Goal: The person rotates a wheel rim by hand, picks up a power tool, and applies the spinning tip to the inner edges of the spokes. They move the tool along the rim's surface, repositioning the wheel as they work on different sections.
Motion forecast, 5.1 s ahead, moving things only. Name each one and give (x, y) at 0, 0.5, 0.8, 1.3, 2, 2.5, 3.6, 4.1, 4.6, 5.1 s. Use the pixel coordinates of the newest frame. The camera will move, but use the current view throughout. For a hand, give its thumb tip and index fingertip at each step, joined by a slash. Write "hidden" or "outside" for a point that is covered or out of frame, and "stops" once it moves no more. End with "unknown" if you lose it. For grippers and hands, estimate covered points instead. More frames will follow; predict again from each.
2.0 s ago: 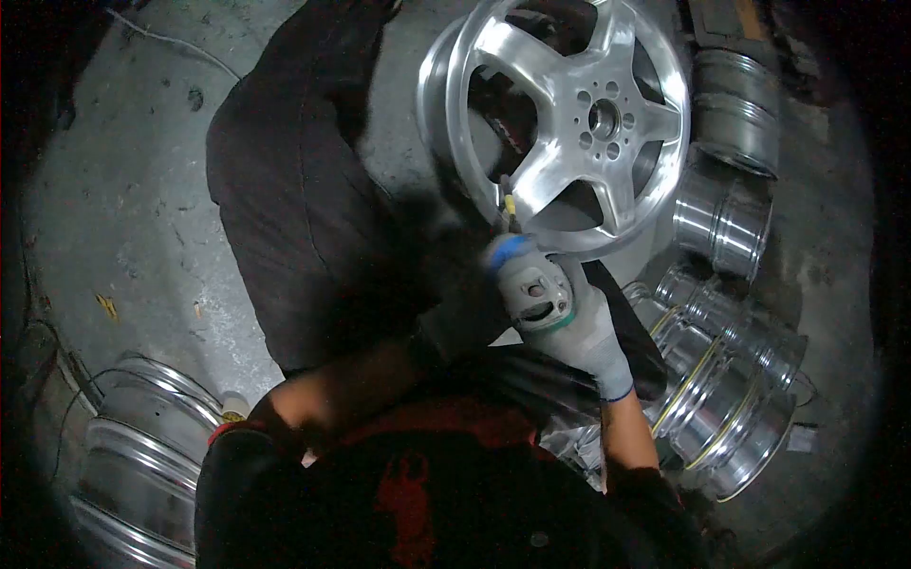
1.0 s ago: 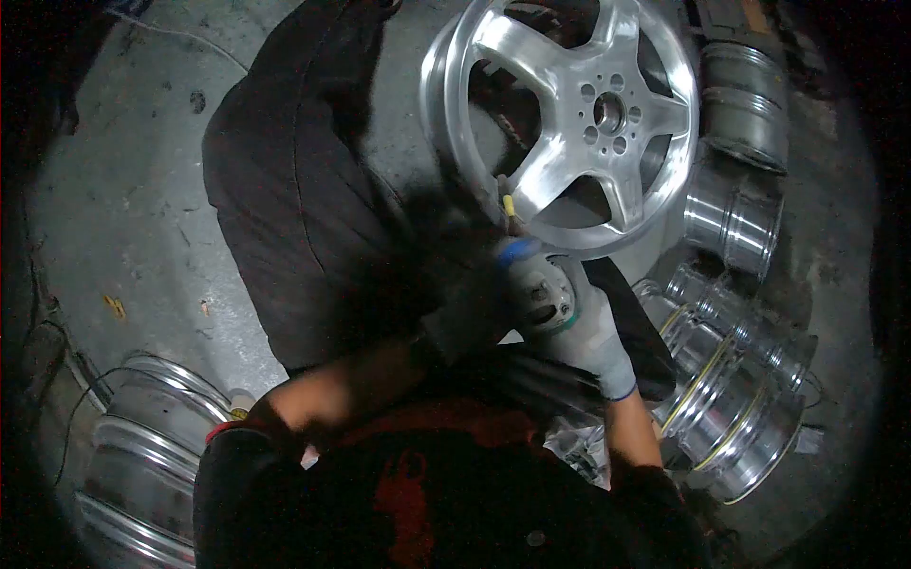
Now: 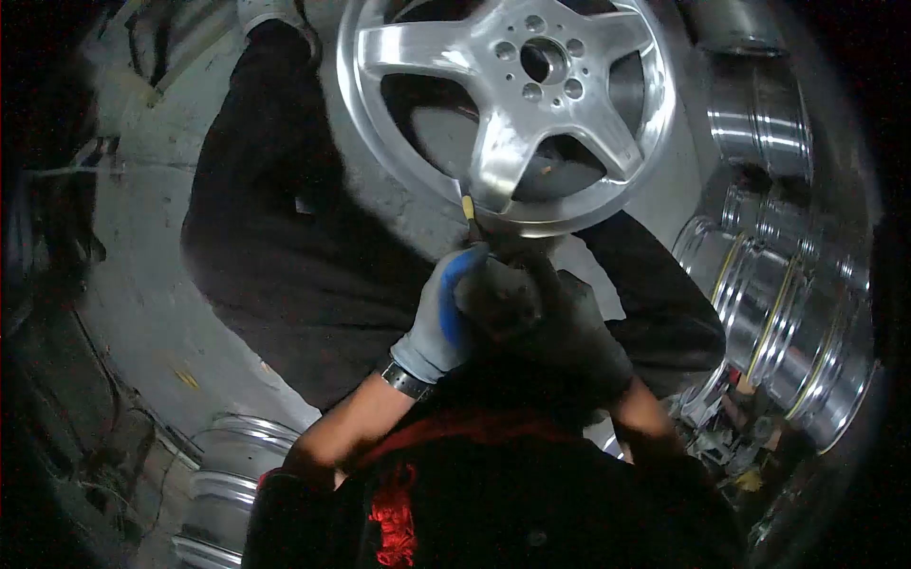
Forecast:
gray and green angle grinder with sanding tip: (497, 292) (481, 293) (469, 287) (465, 280) (457, 283) (475, 300) (512, 316) (481, 318) (464, 322) (482, 323)
left hand: (466, 247)/(503, 250) (452, 246)/(489, 251) (431, 235)/(475, 236) (417, 231)/(464, 232) (403, 241)/(454, 242) (433, 263)/(470, 261) (480, 288)/(502, 284) (442, 279)/(478, 275) (419, 282)/(461, 277) (421, 278)/(470, 275)
right hand: (501, 318)/(510, 239) (505, 316)/(509, 262) (485, 312)/(500, 256) (483, 312)/(503, 243) (485, 307)/(497, 244) (493, 318)/(503, 261) (529, 331)/(534, 270) (507, 323)/(506, 272) (511, 336)/(513, 284) (524, 329)/(525, 279)

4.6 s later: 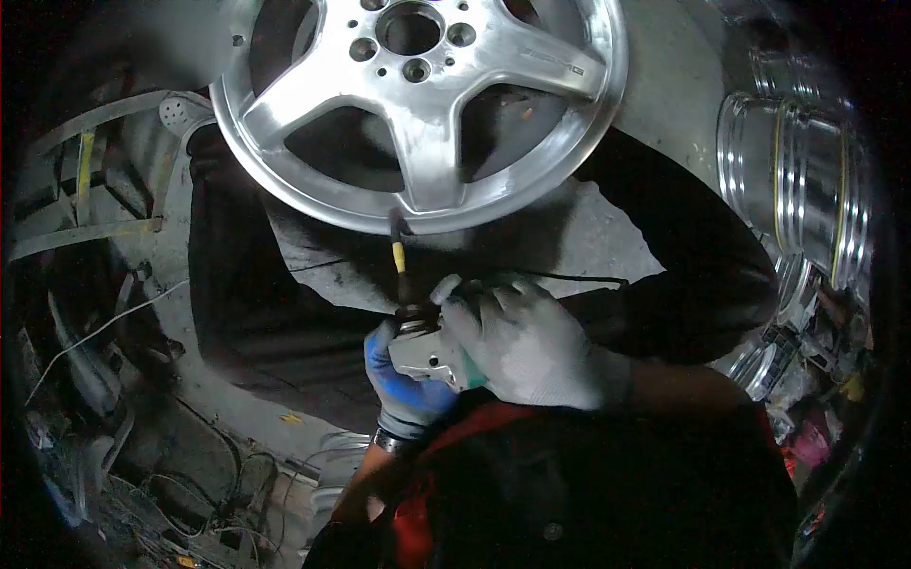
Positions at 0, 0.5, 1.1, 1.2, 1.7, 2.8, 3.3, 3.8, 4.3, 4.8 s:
gray and green angle grinder with sanding tip: (431, 349) (449, 344) (420, 346) (428, 346) (425, 354) (397, 357) (403, 356) (395, 356) (432, 353) (419, 351)
left hand: (384, 321)/(427, 298) (386, 315)/(435, 293) (370, 315)/(430, 285) (372, 317)/(428, 288) (374, 319)/(444, 283) (341, 332)/(410, 284) (356, 328)/(425, 286) (348, 329)/(413, 286) (387, 321)/(446, 291) (365, 317)/(432, 285)
right hand: (483, 349)/(467, 297) (493, 341)/(474, 291) (476, 343)/(457, 294) (479, 343)/(462, 294) (472, 352)/(458, 302) (451, 348)/(437, 305) (464, 354)/(450, 307) (456, 351)/(439, 307) (479, 353)/(465, 305) (465, 353)/(446, 300)

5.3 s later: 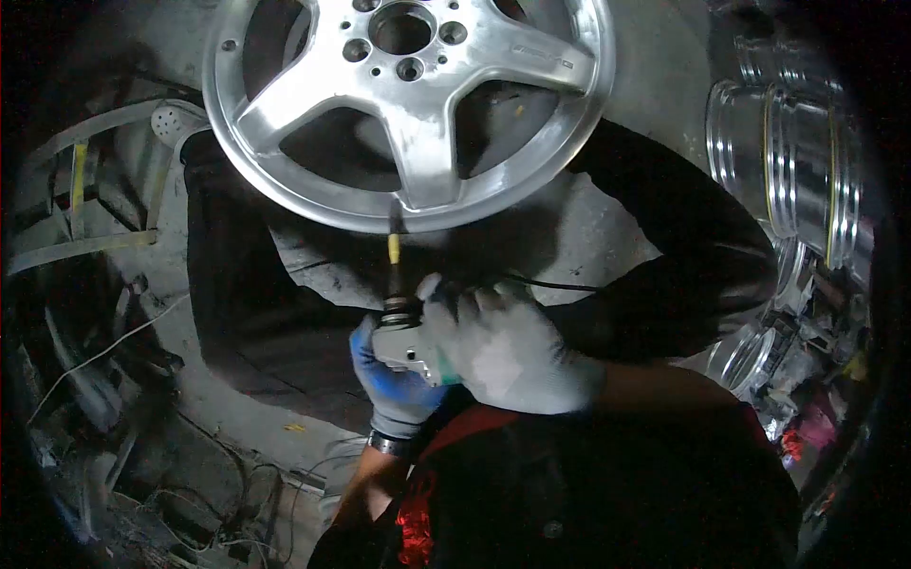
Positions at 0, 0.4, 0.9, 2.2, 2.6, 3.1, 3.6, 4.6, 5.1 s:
gray and green angle grinder with sanding tip: (410, 344) (360, 347) (362, 350) (393, 356) (345, 350) (363, 346) (400, 339) (417, 334) (409, 325)
left hand: (360, 315)/(417, 279) (317, 324)/(356, 292) (321, 323)/(364, 288) (345, 325)/(392, 294) (311, 328)/(351, 287) (321, 323)/(364, 286) (352, 317)/(389, 288) (354, 311)/(388, 290) (346, 310)/(378, 288)
right hand: (465, 337)/(443, 289) (413, 337)/(401, 308) (413, 343)/(404, 311) (437, 347)/(425, 306) (397, 341)/(384, 306) (419, 342)/(398, 299) (451, 338)/(424, 284) (463, 338)/(438, 281) (447, 332)/(434, 281)

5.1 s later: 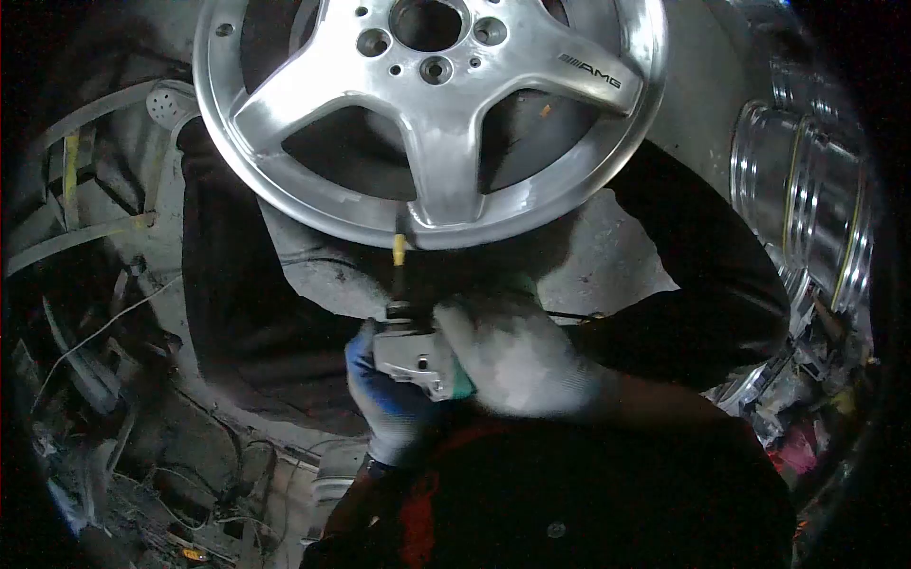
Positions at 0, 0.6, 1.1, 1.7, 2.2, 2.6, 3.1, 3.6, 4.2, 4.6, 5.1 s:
gray and green angle grinder with sanding tip: (419, 354) (426, 346) (421, 331) (413, 326) (380, 325) (433, 332) (426, 344) (428, 342) (440, 348) (451, 343) (453, 344)
left hand: (353, 334)/(388, 312) (361, 318)/(396, 305) (364, 311)/(378, 290) (379, 314)/(370, 285) (409, 327)/(334, 287) (376, 311)/(401, 290) (362, 316)/(402, 297) (367, 321)/(403, 301) (383, 324)/(416, 304) (389, 321)/(423, 307) (392, 327)/(428, 303)
right hand: (457, 362)/(447, 311) (465, 362)/(455, 302) (457, 344)/(452, 296) (452, 342)/(450, 295) (417, 348)/(417, 286) (476, 343)/(475, 300) (469, 347)/(457, 303) (462, 360)/(455, 297) (472, 349)/(466, 298) stops

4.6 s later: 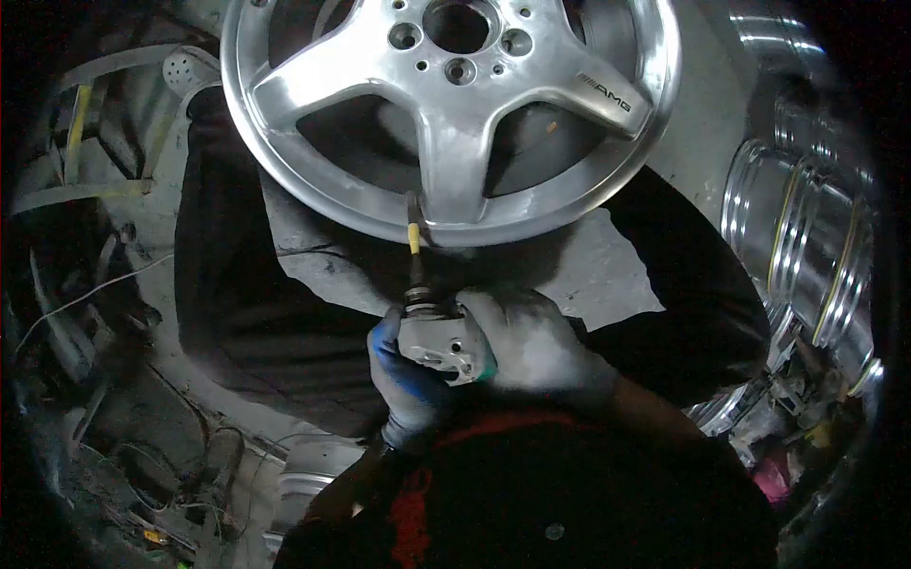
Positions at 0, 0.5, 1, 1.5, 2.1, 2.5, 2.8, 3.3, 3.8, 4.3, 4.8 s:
gray and green angle grinder with sanding tip: (443, 340) (444, 342) (471, 338) (468, 335) (455, 333) (451, 332) (455, 328) (429, 327) (465, 332) (472, 318) (467, 328)
left hand: (382, 312)/(418, 301) (385, 318)/(423, 298) (417, 319)/(456, 291) (412, 312)/(453, 291) (398, 310)/(435, 287) (391, 307)/(431, 285) (394, 302)/(433, 282) (368, 308)/(403, 286) (403, 307)/(448, 282) stops
right hand: (466, 355)/(467, 295) (468, 350)/(463, 294) (488, 344)/(483, 291) (483, 345)/(476, 292) (466, 357)/(461, 288) (460, 357)/(459, 288) (469, 359)/(465, 284) (453, 357)/(447, 280) (485, 355)/(477, 285) (494, 337)/(489, 286) (500, 329)/(486, 297)

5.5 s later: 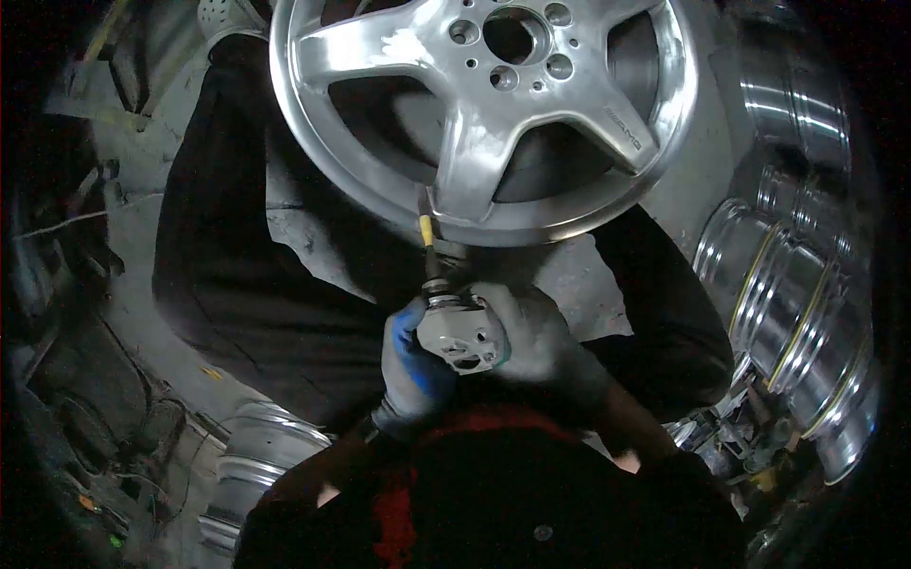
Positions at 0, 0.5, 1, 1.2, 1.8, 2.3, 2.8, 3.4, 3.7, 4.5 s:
gray and green angle grinder with sanding tip: (460, 329) (460, 328) (464, 333) (461, 333) (477, 335) (485, 338) (487, 338) (475, 341) (477, 339) (463, 340)
left hand: (410, 299)/(451, 287) (414, 304)/(453, 290) (427, 319)/(453, 294) (417, 314)/(455, 290) (439, 327)/(466, 304) (452, 325)/(477, 302) (463, 333)/(483, 315) (453, 344)/(462, 315) (464, 351)/(464, 321) (450, 345)/(442, 317)
right hand: (474, 338)/(479, 288) (472, 341)/(480, 284) (470, 351)/(481, 291) (471, 341)/(478, 290) (485, 333)/(487, 295) (490, 337)/(496, 299) (494, 347)/(500, 301) (475, 359)/(482, 297) stops

